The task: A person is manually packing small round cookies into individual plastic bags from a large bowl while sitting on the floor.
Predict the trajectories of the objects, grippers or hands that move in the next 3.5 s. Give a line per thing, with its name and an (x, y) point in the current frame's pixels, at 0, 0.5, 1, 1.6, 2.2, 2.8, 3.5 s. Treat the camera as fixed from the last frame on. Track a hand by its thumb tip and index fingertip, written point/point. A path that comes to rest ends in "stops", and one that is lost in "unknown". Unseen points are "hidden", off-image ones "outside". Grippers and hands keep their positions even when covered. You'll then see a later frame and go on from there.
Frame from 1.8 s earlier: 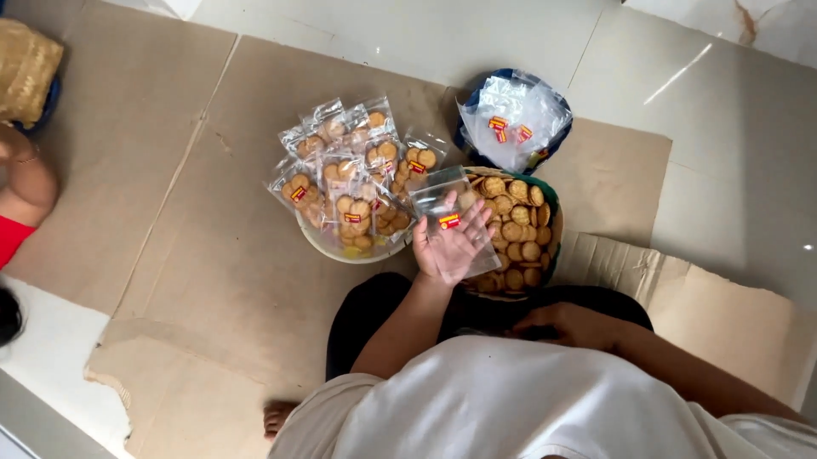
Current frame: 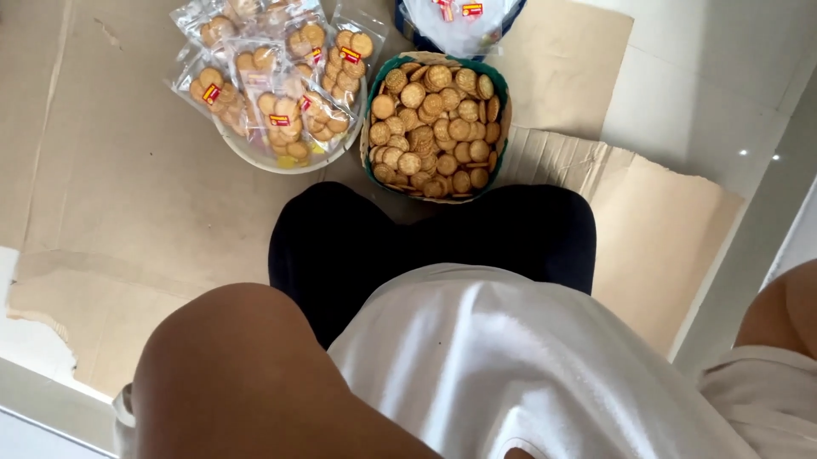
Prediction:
clear plastic bag with red label: hidden hidden hidden (434, 128) (445, 147) (446, 163) (468, 160)

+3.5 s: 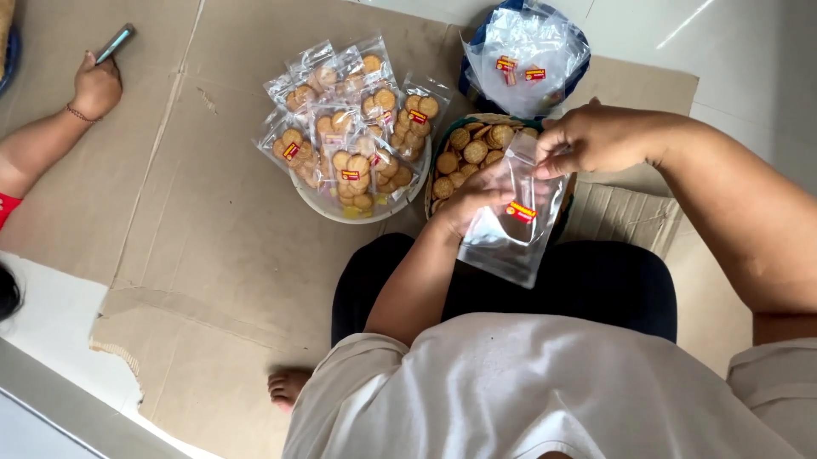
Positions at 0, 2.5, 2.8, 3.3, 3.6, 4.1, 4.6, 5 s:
clear plastic bag with red label: (517, 210) (427, 149) (443, 143) (469, 160) (489, 182) (510, 197) (502, 178) (497, 176)
round golden cookie: hidden hidden hidden hidden (565, 125) (511, 179) (497, 161) (486, 164)
left hand: (509, 197)/(531, 167) (390, 136)/(436, 120) (404, 124)/(452, 110) (437, 133)/(478, 132) (484, 169)/(504, 159) (511, 203)/(523, 177) (502, 182)/(501, 166) (500, 179)/(500, 162)
right hand: (548, 172)/(553, 176) (675, 105)/(701, 79) (465, 199)/(457, 189) (496, 221)/(496, 202) (576, 131)/(580, 122) (543, 150)/(520, 167) (513, 171)/(510, 146) (510, 164)/(497, 155)

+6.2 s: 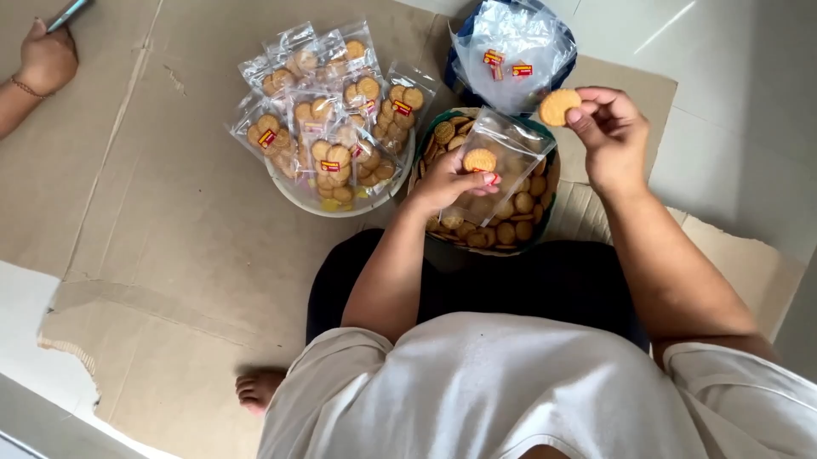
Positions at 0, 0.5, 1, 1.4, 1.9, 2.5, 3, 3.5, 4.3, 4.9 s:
clear plastic bag with red label: (493, 170) (496, 174) (495, 177) (494, 174) (497, 175) (490, 169) (477, 155) (482, 159) (496, 180) (495, 178)
round golden cookie: (480, 162) (485, 164) (482, 166) (480, 166) (483, 173) (477, 168) (459, 156) (463, 160) (478, 179) (482, 176)
round golden cookie: (559, 107) (519, 162) (513, 171) (507, 178) (506, 187) (497, 182) (484, 169) (485, 174) (494, 195) (498, 193)
round golden cookie: hidden hidden hidden hidden hidden hidden hidden hidden (551, 126) (516, 168)
left hand: (492, 178)/(491, 162) (496, 182)/(497, 163) (493, 180)/(495, 167) (494, 180)/(498, 159) (497, 190)/(500, 153) (496, 180)/(498, 146) (480, 160)/(475, 134) (483, 166)/(481, 141) (492, 193)/(499, 164) (495, 192)/(499, 163)
right hand: (568, 112)/(581, 93) (522, 164)/(518, 142) (528, 178)/(517, 160) (529, 173)/(521, 162) (531, 180)/(520, 167) (529, 164)/(516, 158) (511, 202)/(522, 189) (515, 186)/(514, 181) (564, 128)/(578, 113) (531, 182)/(533, 157)

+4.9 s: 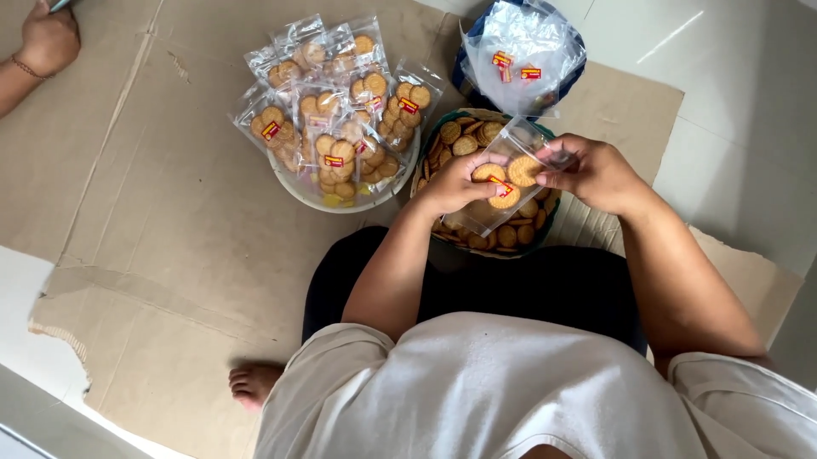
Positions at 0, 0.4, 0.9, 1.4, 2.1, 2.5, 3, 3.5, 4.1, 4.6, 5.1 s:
clear plastic bag with red label: (503, 180) (507, 182) (508, 185) (500, 179) (475, 155) (486, 164) (490, 167) (505, 183) (504, 188) stops
round golden cookie: (504, 195) (508, 197) (513, 201) (509, 196) (485, 171) (493, 181) (497, 183) (508, 200) (504, 203) (504, 208) (497, 210)
round golden cookie: (525, 171) (524, 172) (502, 173) (491, 170) (459, 150) (469, 159) (476, 158) (494, 176) (495, 182) stops
round golden cookie: hidden hidden hidden hidden hidden hidden (588, 131) (572, 116) (545, 160) (525, 187) (516, 193)
left hand: (501, 194)/(507, 166) (509, 197)/(514, 166) (509, 193)/(511, 172) (502, 189)/(502, 165) (480, 165)/(475, 139) (493, 177)/(489, 150) (494, 180)/(493, 153) (500, 196)/(516, 169) (509, 203)/(517, 176) (509, 207)/(515, 174) (506, 208)/(512, 171)
right hand: (539, 186)/(542, 160) (539, 180)/(538, 167) (527, 175)/(524, 160) (523, 162)/(515, 156) (516, 186)/(520, 183) (529, 196)/(523, 178) (614, 128)/(605, 123) (586, 122)/(597, 106) (546, 159)/(554, 146) (533, 186)/(534, 176) (536, 190)/(535, 183)

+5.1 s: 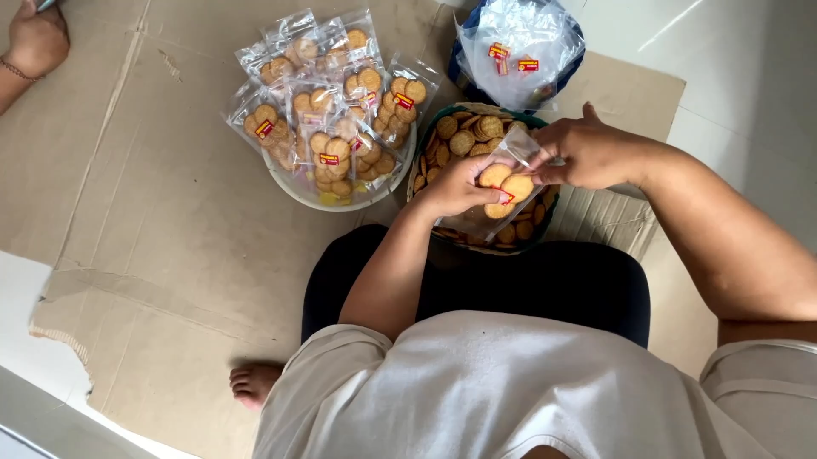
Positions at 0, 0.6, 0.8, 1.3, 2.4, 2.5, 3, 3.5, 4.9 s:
clear plastic bag with red label: (502, 186) (495, 183) (485, 160) (485, 155) (506, 179) (505, 180) (507, 180) (509, 183) (477, 151)
round golden cookie: hidden (470, 201) (460, 188) (465, 184) (476, 200) (475, 200) (479, 203) (482, 207) (460, 185)
round golden cookie: (498, 205) (489, 210) (483, 193) (489, 188) (496, 207) (495, 207) (496, 203) (503, 214) (486, 190)
round golden cookie: (494, 177) (485, 180) (468, 162) (470, 159) (490, 181) (490, 182) (490, 177) hidden (463, 170)
round golden cookie: (517, 187) (506, 192) (491, 170) (493, 164) (511, 191) (511, 191) (512, 189) (518, 196) (487, 164)
round golden cookie: hidden hidden hidden hidden (544, 121) (536, 137) (520, 172) (507, 173) (462, 140)
left hand: (508, 202)/(513, 165) (505, 192)/(511, 155) (487, 173)/(494, 131) (487, 170)/(488, 123) (497, 201)/(520, 158) (498, 200)/(520, 159) (499, 196)/(514, 160) (505, 203)/(512, 169) (476, 151)/(479, 129)
right hand: (537, 184)/(536, 177) (531, 182)/(526, 176) (541, 106)/(526, 88) (541, 179)/(543, 185) (557, 125)/(566, 111) (547, 135)/(549, 123) (536, 182)/(533, 155) (526, 181)/(525, 173) (532, 75)/(530, 56)

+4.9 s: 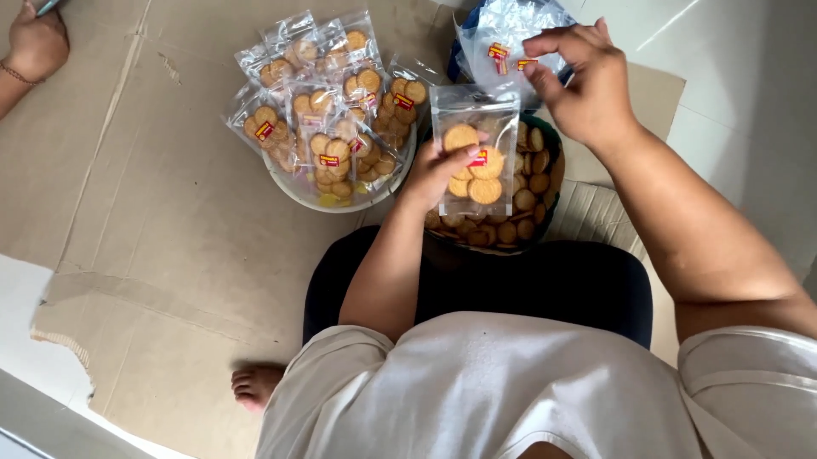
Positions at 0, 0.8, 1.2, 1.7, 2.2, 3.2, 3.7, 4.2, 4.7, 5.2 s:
clear plastic bag with red label: (476, 150) (490, 163) (498, 170) (498, 173) (494, 174) (490, 173) (495, 162) (502, 129) (503, 135) (514, 155)
round golden cookie: (460, 185) (468, 192) (469, 197) (468, 198) (467, 200) (460, 205) (457, 197) (455, 131) (456, 136) (470, 179)
round golden cookie: (485, 190) (490, 202) (489, 208) (487, 208) (480, 215) (475, 215) (476, 211) (460, 154) (462, 160) (481, 197)
round golden cookie: (462, 170) hidden hidden hidden (471, 188) (469, 185) (469, 183) (477, 124) (478, 129) (489, 165)
round golden cookie: (486, 163) (499, 177) (501, 186) (501, 189) (496, 189) (492, 193) (489, 194) (482, 148) (483, 153) (500, 187)
round golden cookie: (461, 140) (481, 151) (488, 160) (490, 164) (487, 162) (484, 166) (487, 153) (501, 120) (502, 123) (515, 149)
round golden cookie: hidden hidden (549, 99) (543, 107) (521, 152) (509, 169) (511, 167) (509, 140) (508, 144) (522, 170)
left hand: (475, 151)/(477, 129) (498, 164)/(497, 153) (495, 178)/(508, 158) (495, 185)/(509, 163) (496, 183)/(500, 169) (494, 188)/(495, 172) (482, 167)/(492, 130) (473, 151)/(468, 138) (473, 151)/(472, 133) (405, 130)/(473, 160)
right hand: (530, 74)/(528, 54) (531, 170)/(533, 171) (560, 106)/(574, 84) (555, 113)/(563, 95) (526, 160)/(527, 158) (518, 163)/(517, 156) (519, 152)/(515, 147) (548, 141)/(529, 127) (553, 147)/(529, 128) (572, 155)/(542, 152)

